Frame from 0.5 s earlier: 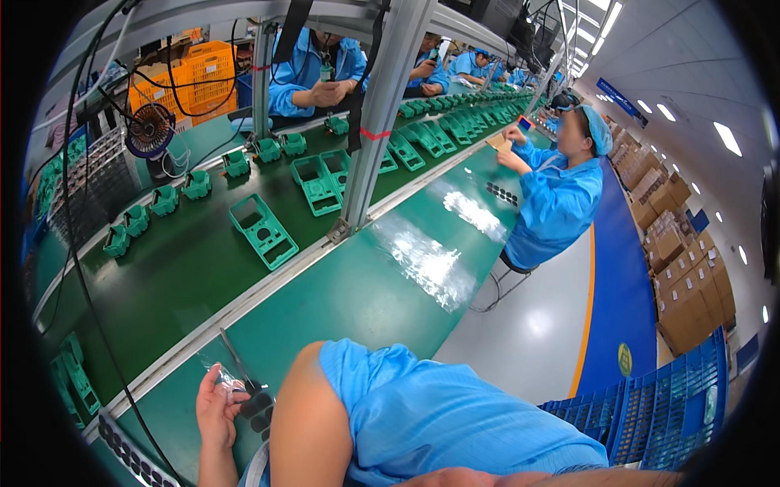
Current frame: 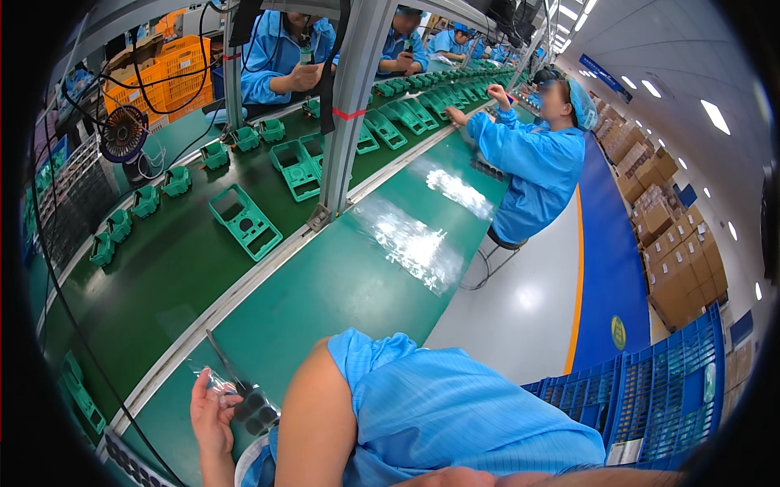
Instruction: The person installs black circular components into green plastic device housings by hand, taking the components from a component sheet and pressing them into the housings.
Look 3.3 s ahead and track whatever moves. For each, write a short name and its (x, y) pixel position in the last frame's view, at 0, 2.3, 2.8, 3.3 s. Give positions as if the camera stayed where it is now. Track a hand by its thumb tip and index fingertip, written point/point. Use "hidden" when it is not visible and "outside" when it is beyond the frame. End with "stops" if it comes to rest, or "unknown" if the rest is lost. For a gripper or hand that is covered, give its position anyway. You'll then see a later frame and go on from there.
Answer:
clear plastic sheet with a few black discs: (244, 401) (236, 387) (238, 386) (243, 390)
left hand: (211, 391)/(206, 370) (221, 387)/(199, 358) (222, 377)/(204, 356) (224, 372)/(210, 348)

